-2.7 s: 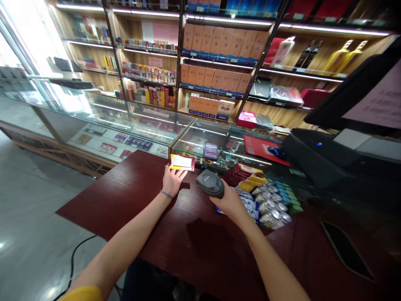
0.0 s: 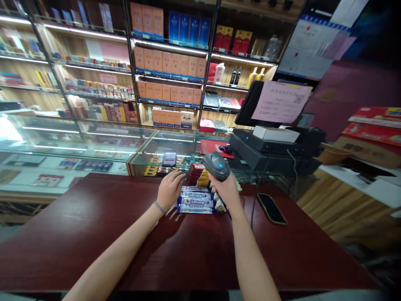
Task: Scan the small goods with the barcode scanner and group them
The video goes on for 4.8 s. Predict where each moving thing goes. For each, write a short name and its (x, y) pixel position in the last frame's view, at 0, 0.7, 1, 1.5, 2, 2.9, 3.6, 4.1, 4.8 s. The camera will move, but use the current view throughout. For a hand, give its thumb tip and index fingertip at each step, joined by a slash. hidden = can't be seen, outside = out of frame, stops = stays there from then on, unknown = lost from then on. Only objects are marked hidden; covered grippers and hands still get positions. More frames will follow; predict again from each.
gray handheld barcode scanner: (217, 166) (227, 162) (236, 162) (237, 160) (194, 167) (180, 179) (187, 174) (192, 171) (236, 159)
maroon and yellow snack packet: (198, 167) (198, 167) (206, 167) (207, 166) (148, 171) (123, 166) (115, 177) stops
left hand: (183, 182)/(188, 175) (193, 178)/(199, 169) (207, 177)/(212, 168) (204, 172)/(209, 168) (150, 174)/(146, 174) (123, 171)/(120, 171) (119, 182)/(122, 181) (124, 178)/(124, 178) (195, 174)/(197, 166)
right hand: (209, 173)/(213, 168) (218, 170)/(223, 167) (227, 168)/(231, 170) (228, 167)/(233, 171) (189, 177)/(192, 168) (178, 190)/(179, 179) (183, 183)/(185, 175) (188, 180)/(190, 174) (227, 167)/(232, 175)

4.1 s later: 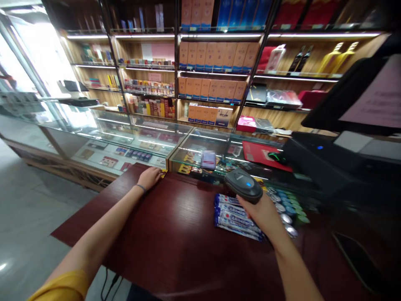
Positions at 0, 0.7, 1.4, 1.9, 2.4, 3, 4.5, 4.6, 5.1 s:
gray handheld barcode scanner: (244, 185) (328, 185) (349, 189) (287, 181) (232, 192) (237, 188) (265, 182) (277, 181) (329, 186)
maroon and yellow snack packet: hidden (256, 181) (258, 184) (205, 172) (195, 167) (161, 158) (157, 170) stops
maroon and yellow snack packet: hidden hidden hidden hidden hidden hidden hidden (248, 180) (260, 186)
left hand: (164, 173)/(163, 173) (243, 187)/(248, 178) (256, 192)/(265, 189) (203, 174)/(198, 173) (193, 169)/(188, 170) (161, 162)/(159, 159) (186, 174)/(190, 167) (201, 177)/(206, 170) (254, 194)/(261, 184)
right hand: (237, 195)/(240, 188) (308, 194)/(316, 208) (326, 198)/(332, 210) (274, 191)/(276, 189) (232, 207)/(230, 192) (230, 199)/(231, 186) (253, 191)/(258, 194) (265, 191)/(271, 197) (307, 194)/(315, 207)

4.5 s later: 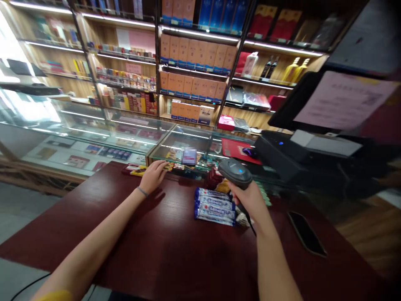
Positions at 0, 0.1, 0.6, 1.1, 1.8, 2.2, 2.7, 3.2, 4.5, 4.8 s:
gray handheld barcode scanner: (236, 173) (245, 172) (282, 173) (283, 172) (211, 182) (209, 180) (202, 183) (188, 190) (260, 167) (280, 170)
maroon and yellow snack packet: hidden (222, 173) (232, 177) (228, 177) (180, 164) (176, 159) (138, 159) (136, 168) stops
left hand: (167, 171)/(170, 164) (182, 172)/(186, 165) (229, 185)/(235, 176) (216, 179)/(221, 175) (180, 166)/(175, 163) (174, 163)/(171, 164) (136, 163)/(137, 160) (137, 172)/(142, 169) (215, 178)/(220, 172) (227, 184)/(235, 179)
right hand: (226, 182)/(231, 184) (235, 181)/(241, 186) (267, 181)/(272, 191) (266, 181)/(272, 189) (209, 193)/(209, 179) (207, 193)/(208, 180) (197, 194)/(199, 182) (185, 201)/(187, 189) (249, 176)/(253, 180) (267, 178)/(272, 183)

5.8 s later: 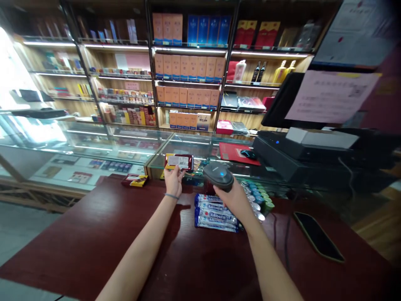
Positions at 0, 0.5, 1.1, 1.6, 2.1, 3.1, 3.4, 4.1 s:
gray handheld barcode scanner: (219, 176) (205, 182) (191, 191) (181, 195) (176, 199) (250, 171) (265, 171) (259, 169)
maroon and yellow snack packet: (179, 162) (178, 162) (159, 170) (133, 175) (136, 177) stops
maroon and yellow snack packet: hidden hidden hidden hidden hidden (222, 180) (227, 182) (211, 177)
left hand: (179, 164)/(173, 164) (176, 164)/(171, 165) (158, 173)/(153, 173) (128, 179)/(131, 175) (137, 185)/(142, 180) (206, 182)/(212, 174) (225, 189)/(231, 181) (204, 182)/(204, 178)
right hand: (213, 187)/(215, 177) (203, 194)/(204, 183) (190, 204)/(192, 192) (179, 208)/(181, 198) (177, 211)/(178, 201) (243, 182)/(247, 179) (257, 182)/(262, 182) (249, 179)/(255, 181)

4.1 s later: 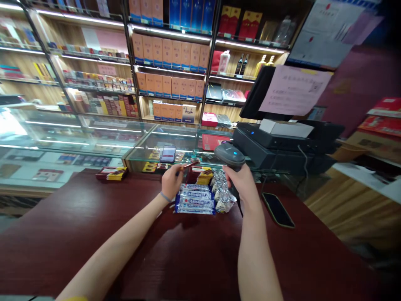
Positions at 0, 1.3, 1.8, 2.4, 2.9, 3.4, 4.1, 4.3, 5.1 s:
gray handheld barcode scanner: (229, 156) (163, 186) (162, 186) (163, 185) (166, 182) (201, 161) (230, 156) (231, 156) (203, 160)
maroon and yellow snack packet: (188, 166) (136, 172) (114, 165) (115, 170) stops
maroon and yellow snack packet: hidden hidden hidden hidden hidden hidden (205, 171) (204, 170) (154, 172)
left hand: (182, 171)/(182, 167) (134, 175)/(131, 178) (111, 169)/(112, 167) (112, 177)/(118, 174) (119, 176)/(119, 170) (166, 169)/(171, 165) (204, 178)/(208, 174) (203, 177)/(208, 175) (154, 175)/(151, 170)
right hand: (221, 166)/(226, 167) (164, 198)/(166, 187) (163, 197)/(165, 187) (163, 195)/(165, 187) (166, 192)/(168, 183) (195, 171)/(198, 165) (223, 165)/(228, 168) (223, 164)/(228, 167) (197, 169)/(200, 167)

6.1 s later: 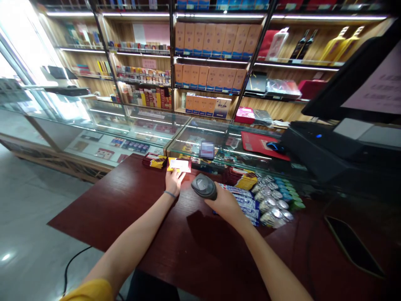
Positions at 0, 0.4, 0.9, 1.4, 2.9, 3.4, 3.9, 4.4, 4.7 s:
gray handheld barcode scanner: (204, 187) (206, 185) (208, 182) (212, 179) (222, 175) (273, 164) (319, 167) (319, 166) (313, 166)
maroon and yellow snack packet: (179, 165) (179, 164) (180, 164) (160, 149) (157, 155) stops
left hand: (177, 167)/(176, 166) (177, 167)/(175, 167) (177, 166)/(175, 166) (158, 155)/(160, 151) (164, 165)/(165, 155) (212, 164)/(216, 156) (247, 182)/(256, 174) (247, 182)/(254, 180) (240, 181)/(248, 178)
right hand: (206, 199)/(207, 187) (208, 196)/(211, 186) (209, 194)/(211, 182) (211, 191)/(212, 178) (219, 186)/(220, 172) (264, 175)/(265, 171) (302, 178)/(309, 182) (304, 177)/(311, 183) (299, 176)/(305, 179)

